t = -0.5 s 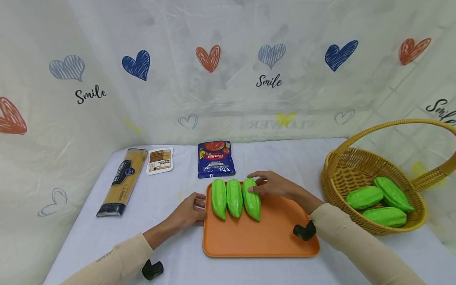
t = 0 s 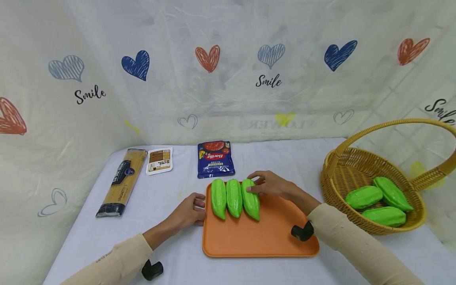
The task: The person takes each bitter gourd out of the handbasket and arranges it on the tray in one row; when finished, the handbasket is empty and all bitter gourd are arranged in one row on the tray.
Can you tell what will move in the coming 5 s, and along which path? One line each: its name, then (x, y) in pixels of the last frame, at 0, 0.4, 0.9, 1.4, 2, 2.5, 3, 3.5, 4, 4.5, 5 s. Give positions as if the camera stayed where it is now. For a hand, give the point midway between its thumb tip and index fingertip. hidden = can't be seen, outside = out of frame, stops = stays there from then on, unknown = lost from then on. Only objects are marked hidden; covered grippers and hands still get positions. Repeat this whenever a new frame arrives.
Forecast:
green bitter gourd: (364, 197) (364, 197) (364, 197) (364, 197) (364, 197) (364, 197) (367, 198) (356, 195) (347, 192) stops
right hand: (253, 185) (257, 184) (275, 184) (308, 185) (349, 178) (364, 176) (361, 176) (354, 173) (351, 178) (346, 181) (346, 182)

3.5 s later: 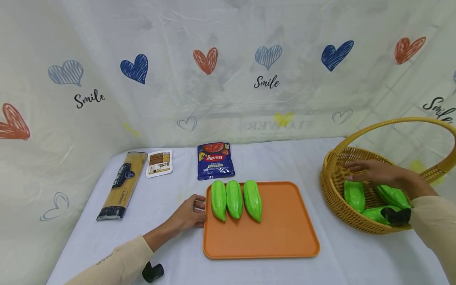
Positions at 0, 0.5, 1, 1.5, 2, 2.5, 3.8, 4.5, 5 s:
green bitter gourd: (354, 194) (345, 191) (346, 192) (346, 192) (345, 191) (345, 189) (356, 188) (352, 196) (351, 202)
right hand: (354, 173) (350, 177) (346, 181) (346, 181) (345, 181) (347, 178) (359, 170) (353, 177) (350, 182)

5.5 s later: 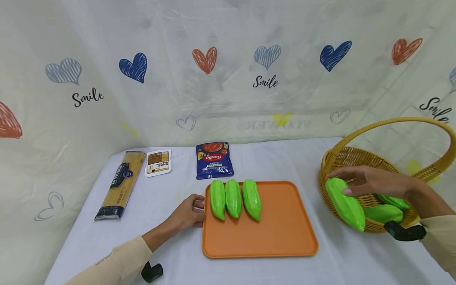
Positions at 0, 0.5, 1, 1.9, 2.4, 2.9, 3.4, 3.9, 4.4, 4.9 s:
green bitter gourd: (346, 204) (332, 209) (312, 209) (286, 204) (278, 201) (271, 200) (266, 198) stops
right hand: (344, 184) (329, 190) (309, 191) (286, 189) (279, 186) (272, 186) (267, 184) (267, 183) (273, 183) (290, 183)

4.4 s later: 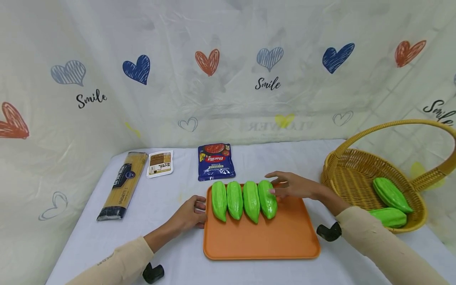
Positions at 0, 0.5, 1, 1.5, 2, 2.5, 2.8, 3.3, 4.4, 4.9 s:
green bitter gourd: (393, 195) (393, 195) (393, 195) (393, 195) (393, 195) (393, 195) (393, 195) (386, 193) (380, 187) (374, 182)
right hand: (275, 185) (292, 185) (324, 186) (352, 184) (363, 170) (369, 167) (369, 168) (373, 173) (371, 174) (369, 166)

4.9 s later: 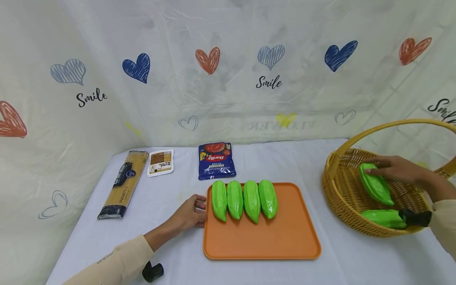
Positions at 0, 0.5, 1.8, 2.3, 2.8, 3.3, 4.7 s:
green bitter gourd: (375, 184) (373, 185) (361, 203) (352, 205) (338, 206) (324, 203) (291, 200)
right hand: (372, 166) (371, 166) (355, 179) (345, 183) (333, 186) (322, 185) (291, 185)

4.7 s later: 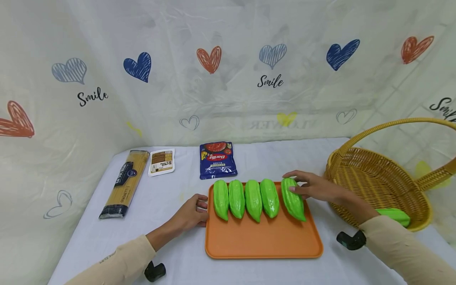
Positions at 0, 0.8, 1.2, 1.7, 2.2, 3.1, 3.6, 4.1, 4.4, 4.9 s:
green bitter gourd: (293, 199) (285, 199) stops
right hand: (293, 184) (286, 186) (284, 185) (286, 185) (302, 183) (362, 183) (376, 184) (376, 187) (371, 186) (377, 187)

